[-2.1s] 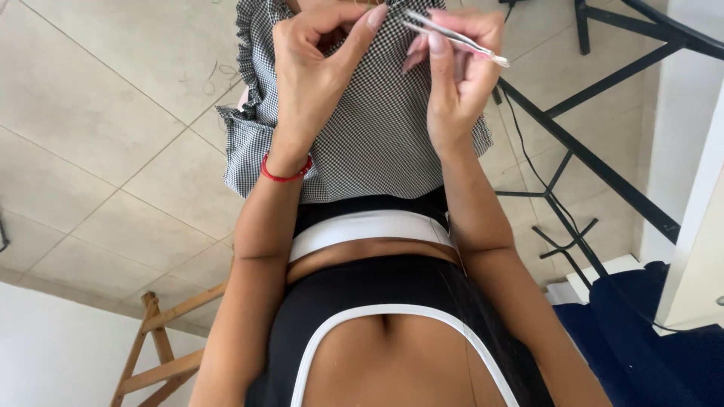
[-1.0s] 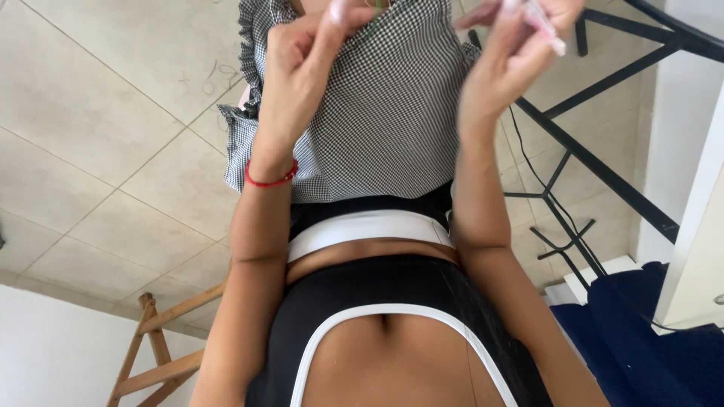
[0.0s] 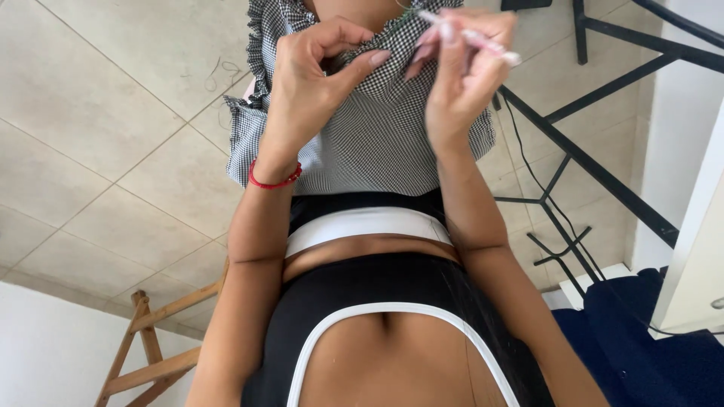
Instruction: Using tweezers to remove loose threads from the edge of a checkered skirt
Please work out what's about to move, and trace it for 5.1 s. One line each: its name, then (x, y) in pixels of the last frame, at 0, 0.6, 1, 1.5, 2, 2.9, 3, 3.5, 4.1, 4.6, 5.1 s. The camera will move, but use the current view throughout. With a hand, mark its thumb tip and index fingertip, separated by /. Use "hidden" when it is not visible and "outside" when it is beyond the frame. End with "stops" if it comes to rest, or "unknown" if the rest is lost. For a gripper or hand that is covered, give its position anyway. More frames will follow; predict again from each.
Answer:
pink metal tweezers: (469, 35) (481, 48) (497, 65) (478, 46) (450, 75) (433, 85) (444, 75) (474, 98) (454, 79) (440, 95) (462, 86)
left hand: (388, 53)/(374, 44) (378, 59)/(376, 62) (413, 55)/(406, 46) (413, 58)/(407, 48) (415, 61)/(403, 67) (397, 59)/(389, 68) (394, 56)/(386, 67) (387, 57)/(379, 69) (392, 71)/(386, 75) (393, 69)/(387, 71) (393, 81)/(402, 74)
right hand: (453, 27)/(448, 24) (472, 34)/(470, 25) (481, 65)/(483, 57) (429, 37)/(438, 25) (437, 28)/(444, 46) (403, 35)/(417, 42) (414, 36)/(423, 37) (430, 63)/(439, 68) (396, 68)/(418, 56) (400, 93)/(414, 86) (414, 83)/(419, 79)

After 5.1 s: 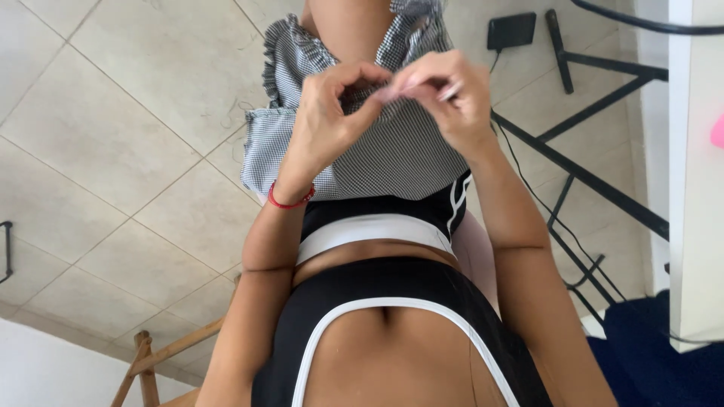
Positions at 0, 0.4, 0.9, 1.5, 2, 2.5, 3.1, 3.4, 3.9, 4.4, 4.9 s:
black-and-white checkered skirt: (371, 133) (373, 133) (362, 129) (366, 120) (370, 121) (359, 126) (363, 119) (365, 121) (357, 120) (362, 127) (362, 130)
pink metal tweezers: (448, 92) (413, 99) (393, 81) (516, 72) (422, 79) (419, 65) (438, 30) (452, 39) (477, 56) (506, 76) (444, 68)
left hand: (389, 90)/(396, 86) (390, 83)/(386, 86) (349, 109)/(326, 127) (327, 133)/(324, 134) (286, 165)/(255, 194) (243, 224)/(238, 223) (225, 202)/(234, 220) (206, 184)/(218, 199) (241, 117)/(238, 106) (377, 80)/(358, 73) (378, 63)/(376, 64)
right hand: (407, 90)/(411, 88) (392, 87)/(399, 75) (375, 58)/(382, 56) (497, 28)/(495, 33) (415, 39)/(413, 47) (415, 29)/(408, 35) (433, 9)/(428, 21) (501, 4)/(492, 5) (560, 44)/(547, 58) (476, 72)/(482, 70) (437, 65)/(430, 68)

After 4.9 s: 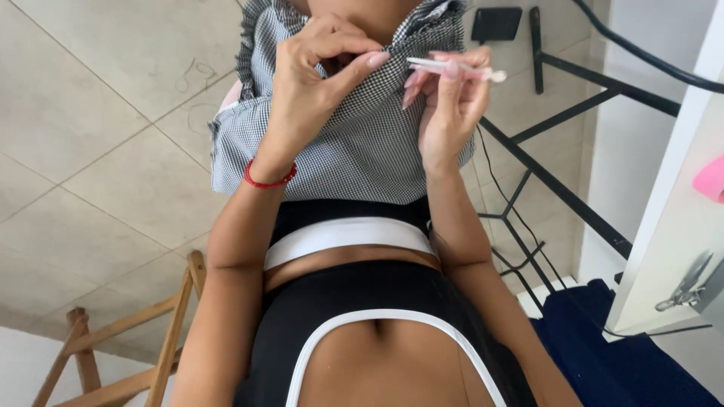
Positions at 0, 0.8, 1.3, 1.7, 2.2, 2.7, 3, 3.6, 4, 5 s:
pink metal tweezers: (455, 69) (488, 77) (491, 81) (453, 113) (458, 91) (419, 84) (389, 76) (519, 30) (441, 35) (516, 78)
left hand: (386, 55)/(383, 55) (392, 59)/(382, 75) (394, 68)/(385, 77) (400, 74)/(395, 79) (406, 99)/(397, 82) (391, 84)/(375, 91) (363, 91)/(350, 103) (346, 96)/(329, 92) (405, 38)/(398, 31) (391, 59)/(384, 60)
right hand: (449, 64)/(439, 66) (482, 70)/(473, 67) (492, 76)/(474, 66) (427, 76)/(429, 78) (428, 81)/(431, 85) (410, 63)/(416, 66) (381, 59)/(392, 56) (519, 23)/(518, 22) (404, 49)/(438, 33) (505, 56)/(505, 75)

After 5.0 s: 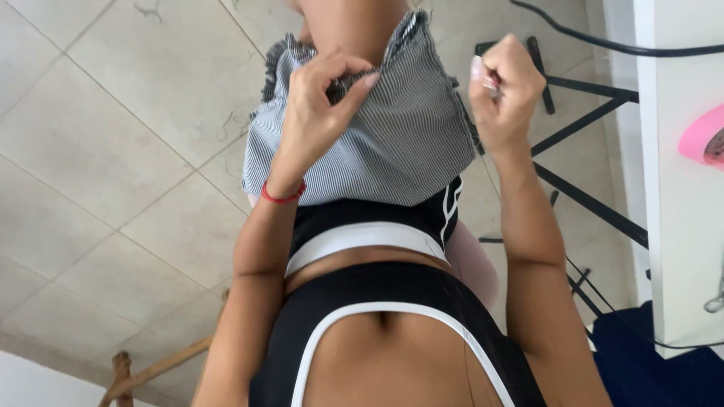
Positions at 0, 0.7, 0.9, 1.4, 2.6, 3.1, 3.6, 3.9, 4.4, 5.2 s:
black-and-white checkered skirt: (362, 127) (366, 136) (364, 140) (365, 142) (368, 157) (371, 148) (372, 151) (371, 150) (374, 151) (377, 151)
pink metal tweezers: (493, 85) (499, 119) (486, 121) (498, 101) (441, 131) (526, 101) (459, 117) (458, 121) (463, 127) (480, 115)
left hand: (376, 75)/(372, 78) (387, 103)/(387, 96) (386, 108)/(389, 102) (387, 107)/(387, 103) (394, 111)/(382, 121) (391, 107)/(385, 115) (395, 110)/(393, 109) (396, 111)/(392, 110) (398, 105)/(382, 118) (397, 108)/(391, 120)
right hand: (479, 67)/(485, 85) (496, 110)/(483, 113) (481, 107)/(457, 113) (474, 96)/(473, 100) (428, 118)/(438, 119) (511, 93)/(521, 89) (441, 111)/(454, 111) (444, 113)/(452, 115) (446, 116)/(454, 115) (463, 113)/(443, 102)

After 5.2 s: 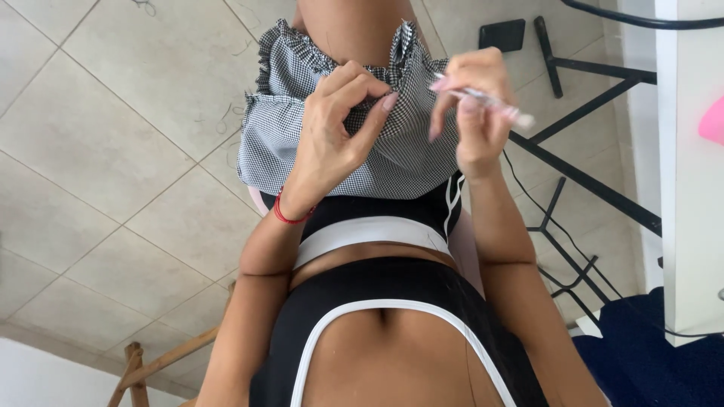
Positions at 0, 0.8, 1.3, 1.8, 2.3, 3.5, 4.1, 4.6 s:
black-and-white checkered skirt: (373, 140) (375, 141) (366, 129) (367, 129) (369, 130) (360, 119) (352, 106) (347, 90)
pink metal tweezers: (482, 99) (468, 97) (411, 76) (446, 71) (433, 57) (509, 49) (450, 40) (439, 31)
left hand: (393, 94)/(388, 107) (399, 89)/(395, 100) (381, 65)/(377, 76) (382, 67)/(376, 79) (392, 57)/(386, 65) (350, 92)/(337, 78) (370, 39)/(370, 35) (370, 34)/(377, 30)
right hand: (463, 98)/(443, 87) (442, 92)/(432, 101) (406, 54)/(397, 56) (414, 59)/(414, 56) (411, 44)/(406, 39) (507, 36)/(506, 6) (425, 39)/(418, 32) (416, 24)/(426, 30)

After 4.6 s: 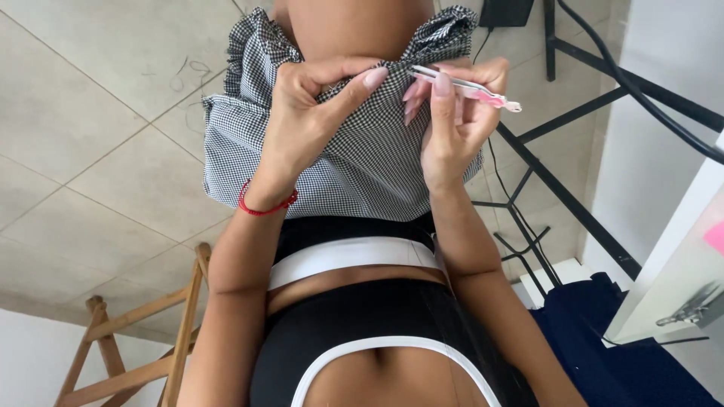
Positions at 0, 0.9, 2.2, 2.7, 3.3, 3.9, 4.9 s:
black-and-white checkered skirt: (348, 138) (349, 143) (351, 158) (349, 152) (347, 155) stops
pink metal tweezers: (465, 88) (463, 98) (447, 112) (442, 118) (445, 118) (429, 120) (504, 114)
left hand: (381, 76)/(389, 67) (390, 84)/(393, 81) (377, 90)/(381, 98) (373, 87)/(379, 98) (376, 86)/(381, 99) (376, 86)/(382, 100) (370, 97)/(376, 107)
right hand: (440, 78)/(449, 80) (440, 85)/(449, 87) (432, 110)/(434, 103) (433, 120)/(437, 107) (432, 115)/(435, 107) (415, 119)/(415, 114) (524, 119)/(473, 105)

